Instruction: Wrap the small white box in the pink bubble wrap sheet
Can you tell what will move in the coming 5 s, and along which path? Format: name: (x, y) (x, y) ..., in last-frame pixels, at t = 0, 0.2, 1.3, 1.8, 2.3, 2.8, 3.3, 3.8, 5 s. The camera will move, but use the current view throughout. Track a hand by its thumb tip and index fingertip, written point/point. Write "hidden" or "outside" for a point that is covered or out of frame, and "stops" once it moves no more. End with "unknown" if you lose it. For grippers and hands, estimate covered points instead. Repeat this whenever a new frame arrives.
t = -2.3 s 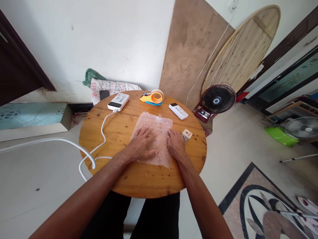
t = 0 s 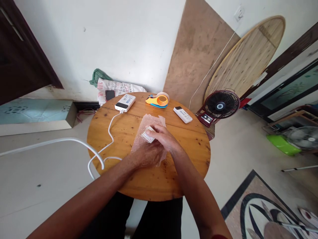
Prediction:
pink bubble wrap sheet: hidden (153, 140) (155, 141) (156, 140) (157, 139) (158, 139) (161, 133) (161, 133) (161, 136)
small white box: (148, 135) (159, 130) (158, 140) (159, 140) (159, 140) (159, 140) (163, 137) (162, 137) (161, 142)
right hand: (148, 131)/(148, 130) (160, 127)/(159, 128) (160, 144)/(161, 137) (162, 147)/(160, 134) unknown

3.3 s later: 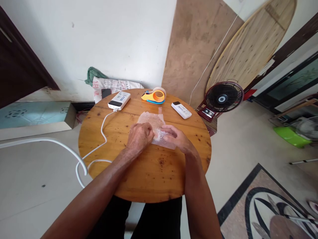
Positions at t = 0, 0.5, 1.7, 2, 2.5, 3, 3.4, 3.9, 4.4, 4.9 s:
small white box: (158, 135) (157, 134) (156, 140) (156, 142) stops
left hand: (151, 131)/(152, 132) (153, 133)/(153, 130) (154, 137)/(153, 138) (154, 138)/(153, 139) (154, 139)/(153, 138) (156, 138)/(153, 137) (157, 138)/(154, 137) (140, 136)/(140, 132) (137, 137)/(133, 130) (148, 136)/(145, 138)
right hand: (164, 135)/(162, 129) (163, 132)/(163, 134) (162, 136)/(163, 138) (162, 137)/(164, 140) (162, 135)/(161, 136) (160, 137)/(159, 138) (156, 140)/(154, 139) (155, 140)/(155, 140) (157, 139)/(151, 137) (158, 141)/(149, 140)

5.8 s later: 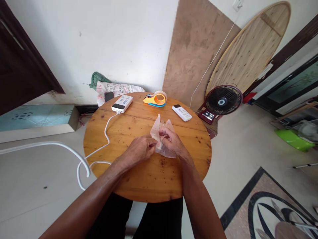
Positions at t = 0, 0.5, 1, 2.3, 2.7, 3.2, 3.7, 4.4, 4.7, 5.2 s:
pink bubble wrap sheet: (162, 137) (162, 138) (160, 137) (156, 135) (155, 137) (155, 136) (154, 137) (157, 138) stops
left hand: (152, 146)/(154, 150) (154, 146)/(159, 146) (158, 149)/(159, 150) (157, 151)/(163, 147) (156, 149)/(159, 148) (154, 147)/(159, 149) (150, 146)/(154, 141) (156, 143)/(157, 140) (155, 143)/(156, 144) (154, 143)/(156, 143)
right hand: (162, 139)/(157, 133) (165, 133)/(163, 132) (169, 144)/(169, 140) (163, 140)/(166, 131) (165, 140)/(162, 135) (162, 149)/(160, 137) (160, 152)/(156, 142) (166, 158)/(157, 148) (158, 129)/(163, 132) (160, 125)/(162, 132)

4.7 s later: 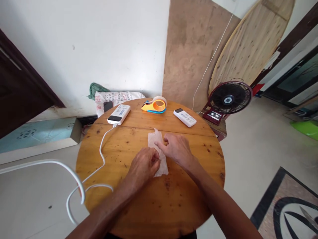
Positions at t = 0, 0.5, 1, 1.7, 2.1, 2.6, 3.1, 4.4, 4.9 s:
pink bubble wrap sheet: (158, 153) (158, 153) (157, 152) (158, 153) (158, 152) (159, 151) (162, 149) (162, 148) (161, 146)
left hand: (156, 160)/(157, 161) (156, 160)/(158, 160) (157, 159)/(162, 156) (157, 159)/(162, 157) (156, 160)/(162, 157) (157, 159)/(162, 158) (159, 156)/(164, 157) (162, 160)/(164, 159) (162, 160)/(165, 160)
right hand: (159, 142)/(165, 144) (161, 137)/(164, 145) (165, 135)/(163, 135) (156, 137)/(160, 137) (157, 137)/(159, 133) (158, 136)/(161, 137) (163, 134)/(165, 135) stops

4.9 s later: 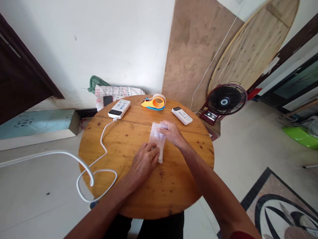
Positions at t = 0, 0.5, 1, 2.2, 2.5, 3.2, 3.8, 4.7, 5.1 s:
pink bubble wrap sheet: (158, 140) (158, 146) (155, 154) (151, 156) (150, 160) (151, 160) (155, 158) (154, 156) (155, 154)
small white box: hidden hidden hidden hidden hidden hidden (155, 163) (155, 158) (155, 156)
left hand: (157, 153)/(160, 153) (155, 154)/(154, 147) (153, 153)/(153, 148) (150, 154)/(154, 151) (140, 160)/(150, 149) (146, 161)/(156, 146) (156, 157)/(158, 155) (155, 155)/(159, 150) (155, 154)/(160, 147)
right hand: (158, 130)/(160, 130) (159, 145)/(158, 143) (154, 158)/(151, 155) (154, 163)/(149, 161) (156, 170)/(147, 162) (155, 169)/(147, 163) (157, 163)/(156, 148) (158, 155)/(156, 148) (159, 153)/(158, 145)

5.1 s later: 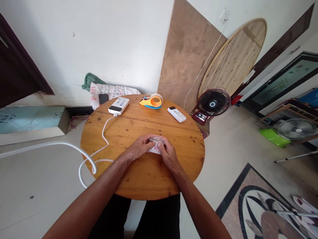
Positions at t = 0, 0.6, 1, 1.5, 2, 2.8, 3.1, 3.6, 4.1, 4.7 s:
left hand: (157, 144)/(160, 139) (158, 144)/(159, 142) (158, 143)/(158, 142) (156, 140)/(156, 141) (154, 139)/(154, 141) (154, 139)/(154, 141) (153, 137)/(154, 136) (156, 140)/(155, 136) stops
right hand: (160, 143)/(158, 137) (159, 144)/(155, 138) (157, 144)/(155, 138) (152, 151)/(155, 136) (157, 148)/(154, 142) (158, 148)/(155, 147) (160, 149)/(155, 146) (167, 144)/(165, 139) (162, 133)/(161, 131) (158, 141)/(156, 141)

